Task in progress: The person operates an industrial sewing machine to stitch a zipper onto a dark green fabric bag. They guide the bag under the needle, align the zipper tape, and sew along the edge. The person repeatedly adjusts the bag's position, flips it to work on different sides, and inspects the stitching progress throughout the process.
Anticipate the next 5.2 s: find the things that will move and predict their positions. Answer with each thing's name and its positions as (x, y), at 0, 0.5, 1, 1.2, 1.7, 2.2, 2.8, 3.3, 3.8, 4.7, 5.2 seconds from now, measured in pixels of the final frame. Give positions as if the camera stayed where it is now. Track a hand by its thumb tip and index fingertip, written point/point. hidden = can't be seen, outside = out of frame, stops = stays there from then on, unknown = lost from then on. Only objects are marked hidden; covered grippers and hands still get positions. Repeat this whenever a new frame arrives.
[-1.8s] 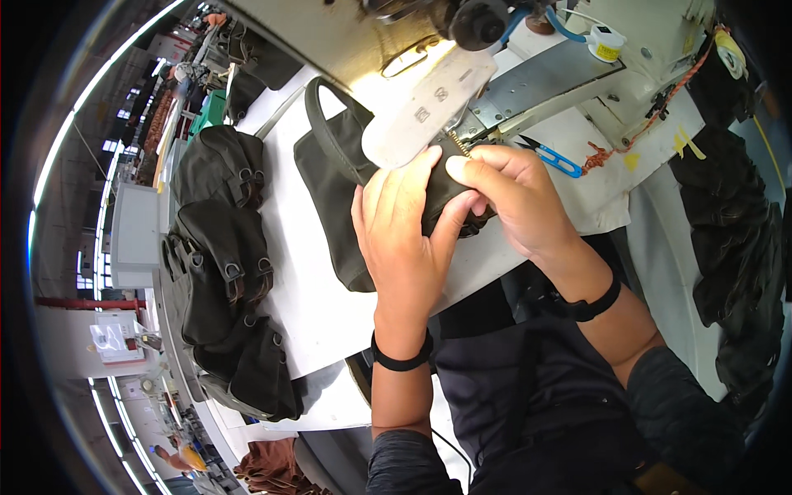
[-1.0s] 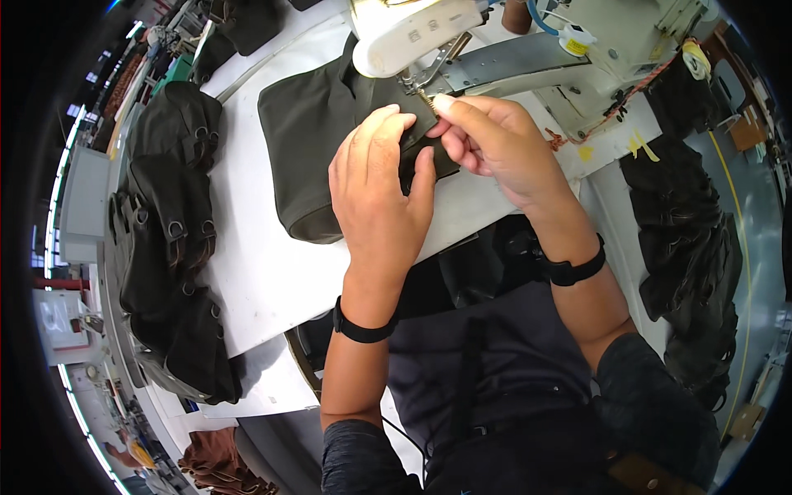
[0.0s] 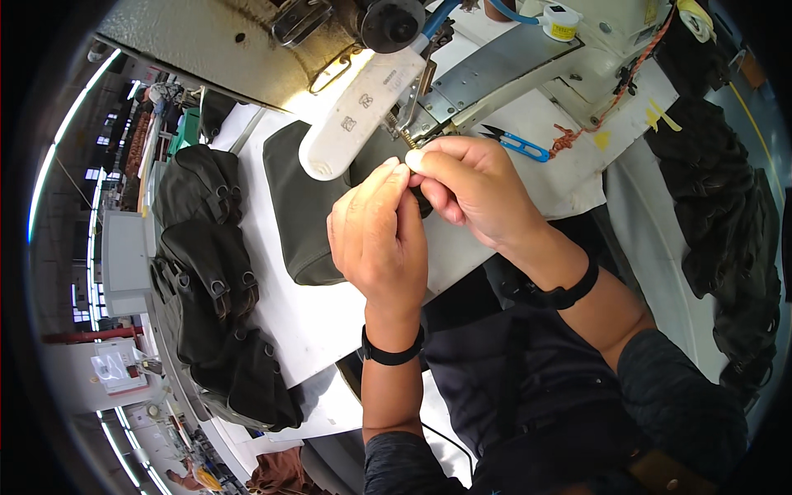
dark green fabric bag: (328, 192) (318, 193) (316, 195) (315, 193) (313, 192) (319, 185) (319, 188) (315, 185) (316, 190) (391, 244) (431, 256)
left hand: (400, 184)/(402, 169) (395, 176)/(390, 159) (395, 172)/(394, 157) (395, 168)/(393, 153) (392, 163)/(391, 149) (389, 160)/(390, 147) (387, 151)/(383, 139) (386, 148)/(385, 137) (384, 145)/(383, 136) (356, 167)/(331, 155) (359, 148)/(373, 140)
right hand: (415, 153)/(417, 183) (413, 145)/(403, 177) (415, 149)/(405, 171) (412, 144)/(403, 169) (408, 140)/(402, 165) (410, 107)/(410, 124) (409, 114)/(410, 133) (407, 110)/(408, 123) (407, 109)/(409, 124) (409, 106)/(406, 122) (458, 126)/(450, 130)

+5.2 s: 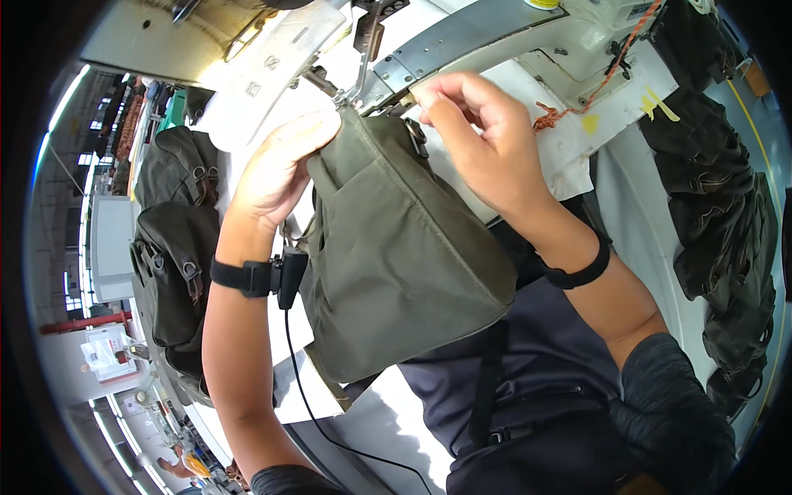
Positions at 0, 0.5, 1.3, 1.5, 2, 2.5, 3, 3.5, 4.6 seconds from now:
left hand: (322, 126)/(338, 117) (333, 129)/(347, 125) (333, 124)/(343, 116) (338, 123)/(344, 114) (363, 123)/(348, 125) (361, 131)/(344, 133) (371, 128)/(355, 94) (367, 129)/(354, 70) (351, 128)/(331, 116)
right hand: (421, 99)/(414, 105) (372, 148)/(359, 149) (381, 144)/(357, 135) (383, 132)/(368, 133) (398, 99)/(401, 91) (394, 93)/(390, 81) (391, 94)/(400, 86) (385, 92)/(395, 90) (381, 99)/(383, 92)

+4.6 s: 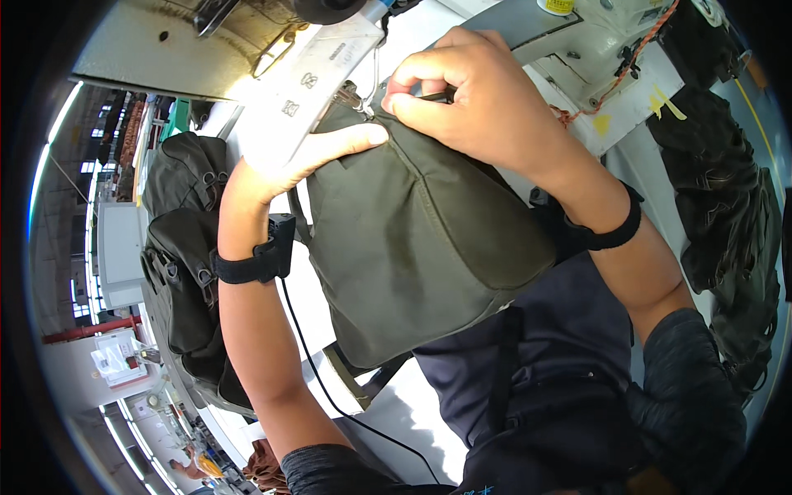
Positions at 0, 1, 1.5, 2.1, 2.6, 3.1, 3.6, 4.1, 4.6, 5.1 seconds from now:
dark green fabric bag: (415, 233) (353, 171) (326, 159) (322, 158) (319, 165) (306, 183) (319, 183) (322, 184) (311, 183) (305, 182)
left hand: (368, 136)/(348, 124) (400, 232)/(345, 150) (387, 193)/(360, 131) (375, 191)/(354, 134) (375, 195)/(358, 134) (381, 198)/(366, 135) (421, 211)/(374, 146) (427, 204)/(373, 137) (408, 181)/(366, 141) (390, 160)/(364, 144)
right hand: (400, 108)/(401, 101) (394, 169)/(406, 181) (405, 158)/(395, 122) (405, 123)/(360, 97) (409, 98)/(394, 102) (410, 112)/(410, 109) (410, 163)/(390, 154) (414, 173)/(392, 155) (413, 160)/(388, 149) (405, 149)/(395, 150)

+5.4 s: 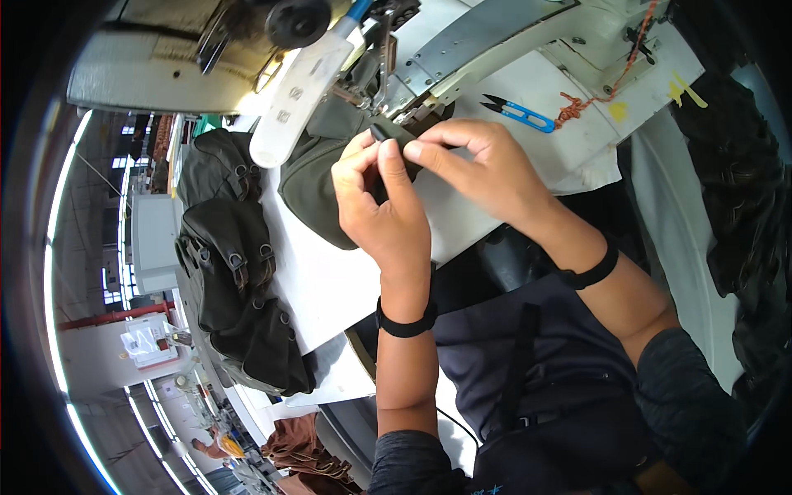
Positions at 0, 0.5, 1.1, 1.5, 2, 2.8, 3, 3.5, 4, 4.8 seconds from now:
dark green fabric bag: (332, 167) (332, 161) (324, 163) (318, 162) (329, 153) (328, 164) (329, 158) (324, 156) (321, 150) (316, 149)
left hand: (392, 146)/(381, 148) (388, 148)/(380, 150) (376, 138)/(370, 137) (362, 120)/(364, 124) (397, 180)/(387, 148) (398, 179)/(392, 139) (399, 180)/(396, 137) (392, 173)/(386, 129) (391, 172)/(383, 126) (379, 159)/(383, 131)
right hand: (414, 149)/(417, 153) (414, 153)/(410, 150) (407, 140)/(404, 141) (396, 128)/(438, 143) (422, 156)/(412, 138) (415, 142)/(411, 151) (419, 138)/(412, 145) (412, 122)/(405, 133) (407, 104)/(441, 127) (397, 80)/(394, 83)

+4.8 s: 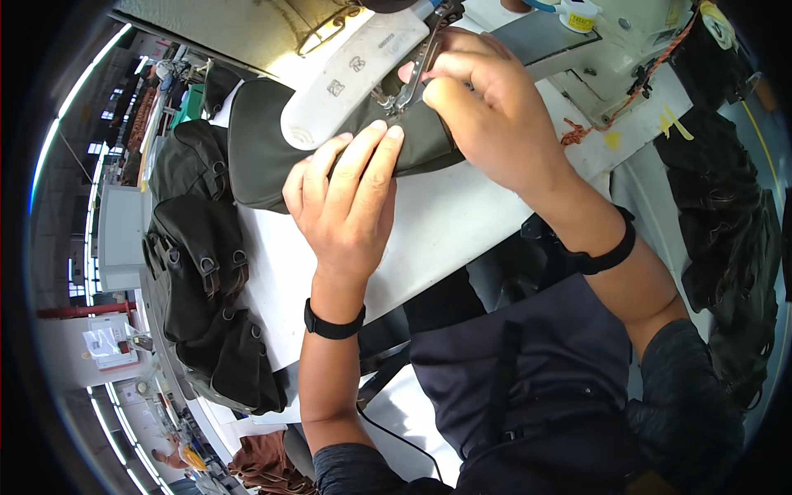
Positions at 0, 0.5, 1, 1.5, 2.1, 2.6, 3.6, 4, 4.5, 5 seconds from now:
dark green fabric bag: (322, 146) (315, 141) (322, 140) (326, 137) (322, 139) (315, 135) (410, 95) (410, 112) (401, 102) (402, 102)
left hand: (385, 166)/(397, 136) (381, 160)/(396, 135) (388, 164)/(400, 130) (389, 156)/(404, 129) (384, 156)/(400, 128) (388, 162)/(398, 127) (411, 150)/(383, 114) (398, 145)/(388, 125) (412, 154)/(395, 127) (402, 166)/(403, 135)
right hand: (426, 83)/(418, 87) (429, 85)/(432, 77) (427, 103)/(437, 90) (429, 97)/(437, 90) (426, 93)/(434, 93) (426, 90)/(431, 86) (432, 125)/(441, 125) (397, 75)/(410, 70) (439, 102)/(445, 89) (429, 149)/(409, 147)

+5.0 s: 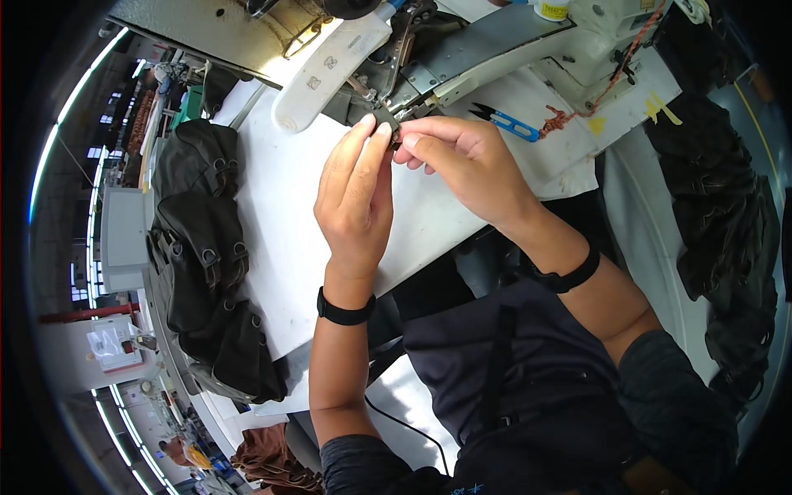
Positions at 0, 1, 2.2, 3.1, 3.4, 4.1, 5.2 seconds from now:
dark green fabric bag: (384, 97) (381, 99) (386, 92) (391, 83) (395, 83) (376, 90) (296, 132)
left hand: (387, 156)/(385, 127) (382, 146)/(383, 129) (380, 135)/(379, 120) (371, 132)/(371, 122) (372, 130)/(372, 118) (366, 126)/(368, 115) (349, 171)/(366, 119)
right hand: (409, 138)/(392, 138) (407, 135)/(392, 134) (407, 119)/(395, 129) (417, 129)/(391, 132) (418, 93)/(402, 97) (388, 85)/(394, 103) (390, 80)/(392, 93)

